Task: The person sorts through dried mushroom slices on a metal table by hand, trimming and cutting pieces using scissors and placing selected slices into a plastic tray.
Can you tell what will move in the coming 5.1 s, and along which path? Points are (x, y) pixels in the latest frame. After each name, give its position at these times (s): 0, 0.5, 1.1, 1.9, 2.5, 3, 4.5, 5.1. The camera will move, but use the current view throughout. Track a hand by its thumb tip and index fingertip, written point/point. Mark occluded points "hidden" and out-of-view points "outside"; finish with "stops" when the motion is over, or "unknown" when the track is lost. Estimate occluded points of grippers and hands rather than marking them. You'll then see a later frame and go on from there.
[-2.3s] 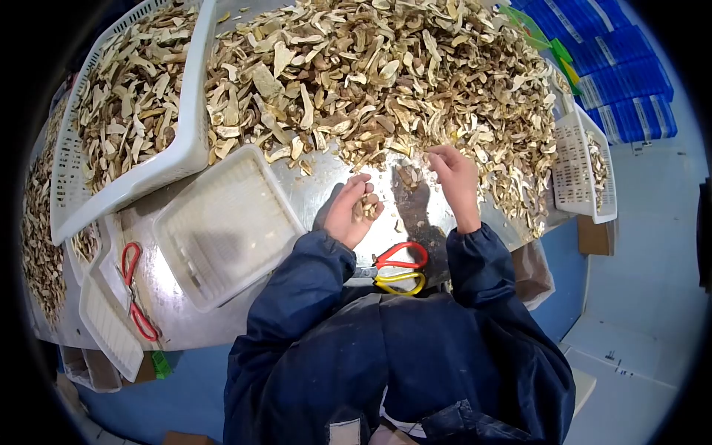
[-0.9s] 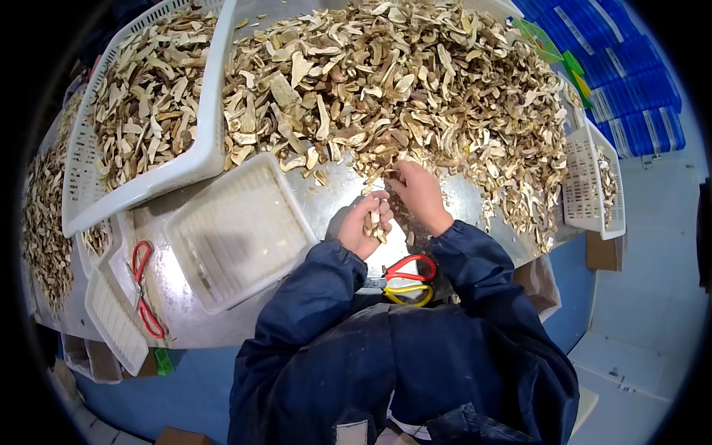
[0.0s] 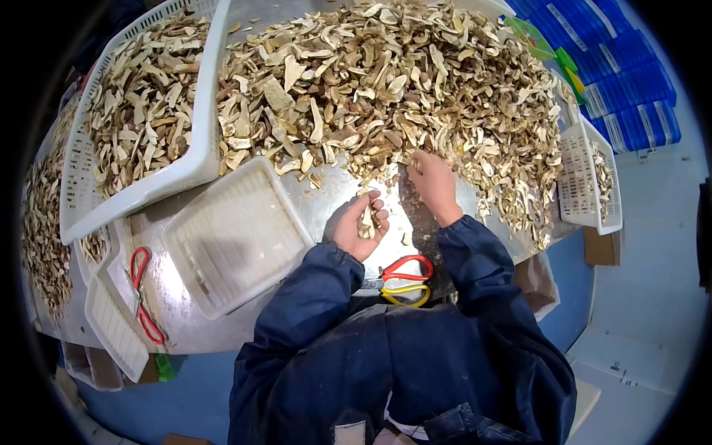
handful of dried mushroom slices: (368, 220) (367, 221) (364, 216) (367, 214) (365, 211) (358, 207) (252, 240) (252, 240)
handful of dried mushroom slices: hidden hidden hidden hidden hidden (398, 162) (404, 240) (425, 245)
left hand: (365, 197)/(374, 195) (364, 197)/(373, 192) (353, 195)/(364, 185) (357, 193)/(365, 178) (349, 191)/(363, 176) (335, 189)/(352, 178) (405, 241)/(406, 234) (427, 247)/(426, 248)
right hand: (413, 165)/(416, 163) (408, 175)/(409, 168) (397, 161)/(405, 155) (401, 185)/(400, 178) (392, 182)/(388, 179) (403, 178)/(405, 185) (413, 247)/(411, 247) (431, 249)/(429, 249)

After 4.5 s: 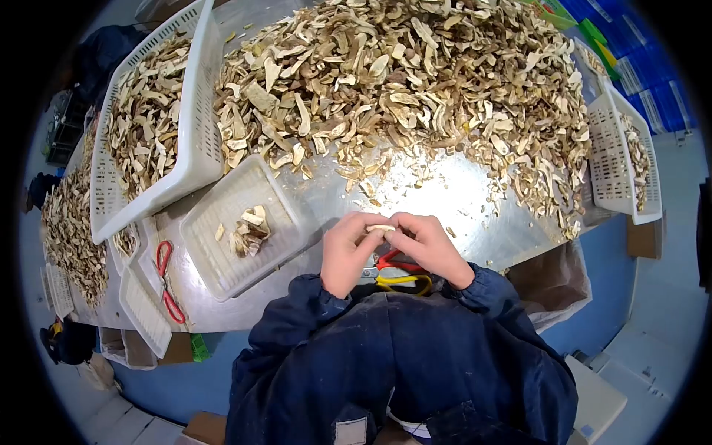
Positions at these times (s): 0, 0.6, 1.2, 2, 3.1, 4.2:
handful of dried mushroom slices: (380, 228) (409, 233) (419, 232) hidden (430, 243) (435, 262)
left hand: (380, 229)/(383, 222) (409, 235)/(409, 236) (415, 236)/(413, 242) (416, 243)/(413, 247) (342, 179)/(344, 172) (350, 162)/(367, 145)
right hand: (390, 235)/(392, 236) (415, 238)/(415, 237) (426, 237)/(422, 255) (447, 216)/(421, 223) (421, 221)/(414, 233) (425, 238)/(417, 253)

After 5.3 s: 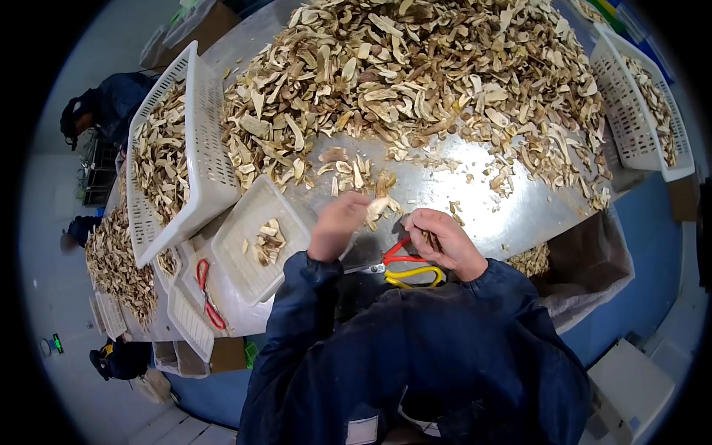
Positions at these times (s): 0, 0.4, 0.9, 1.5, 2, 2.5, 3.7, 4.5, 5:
yellowish dried mushroom slice: (378, 206) (381, 200) (407, 209) (420, 246) (422, 244) (422, 240) hidden hidden hidden
pale dried mushroom slice: hidden (399, 199) (399, 199) (399, 199) (399, 199) (399, 199) (416, 217) (411, 252) (411, 254)
left hand: (365, 210)/(369, 205) (385, 201)/(376, 198) (392, 217)/(393, 228) (415, 245)/(412, 258) (416, 244)/(412, 255) (415, 236)/(415, 249) (417, 223)/(410, 220) (409, 254)/(409, 267) (409, 253)/(411, 269)
right hand: (416, 217)/(412, 228) (431, 210)/(425, 222) (427, 204)/(418, 208) (421, 232)/(424, 253) (425, 228)/(424, 248) (425, 226)/(430, 247) (426, 223)/(424, 228) (413, 250)/(416, 265) (416, 247)/(420, 266)

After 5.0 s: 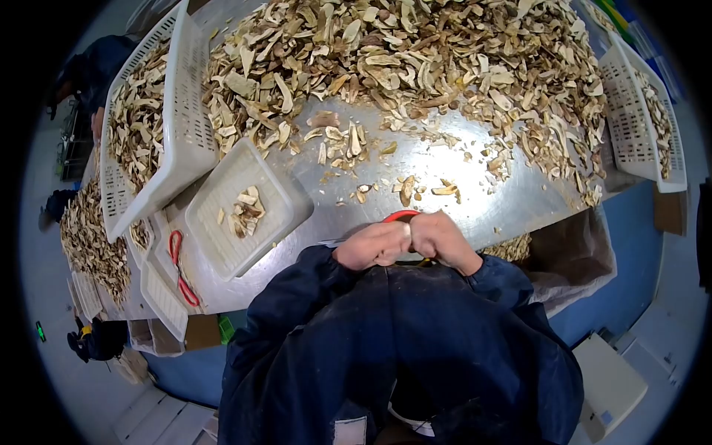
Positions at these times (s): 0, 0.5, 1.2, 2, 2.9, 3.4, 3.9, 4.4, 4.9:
handful of dried mushroom slices: hidden hidden (430, 218) (429, 218) (423, 207) (439, 216) (441, 213) (438, 213) (418, 211)
brown-edged dried mushroom slice: hidden hidden hidden (361, 167) (401, 196) hidden hidden hidden hidden
left hand: (404, 230)/(405, 247) (407, 231)/(415, 247) (363, 196)/(363, 184) (355, 171)/(365, 163) (391, 207)/(397, 204) (367, 143)/(360, 127) (373, 146)/(372, 138) (367, 146)/(360, 148) (388, 192)/(388, 200)
right hand: (412, 224)/(414, 244) (420, 216)/(409, 217) (425, 196)/(415, 208) (428, 193)/(414, 214) (423, 192)/(415, 194) (435, 195)/(428, 199) (440, 192)/(431, 201) (438, 190)/(429, 200) (414, 195)/(407, 196)

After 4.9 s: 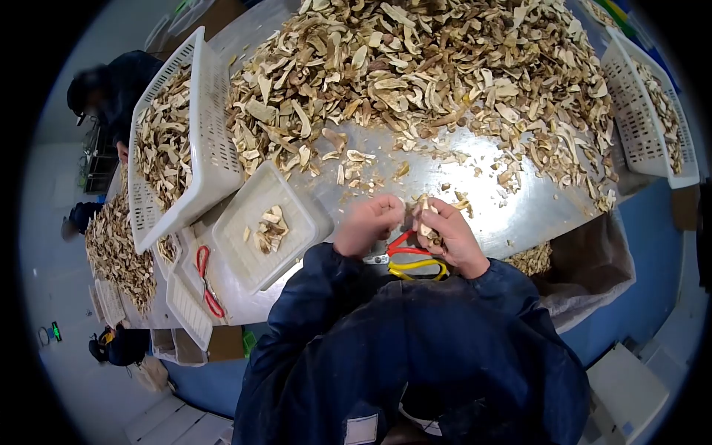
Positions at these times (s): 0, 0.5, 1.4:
shallow translucent plastic tray: (270, 226) (270, 226) (223, 238)
handful of dried mushroom slices: (270, 229) (270, 229) (253, 239)
handful of dried mushroom slices: (428, 226) (464, 212) (261, 220)
left hand: (400, 209)/(400, 217) (405, 209)/(407, 196) (237, 242)/(227, 231)
right hand: (424, 211)/(417, 212) (460, 194)/(456, 195) (266, 206)/(273, 195)

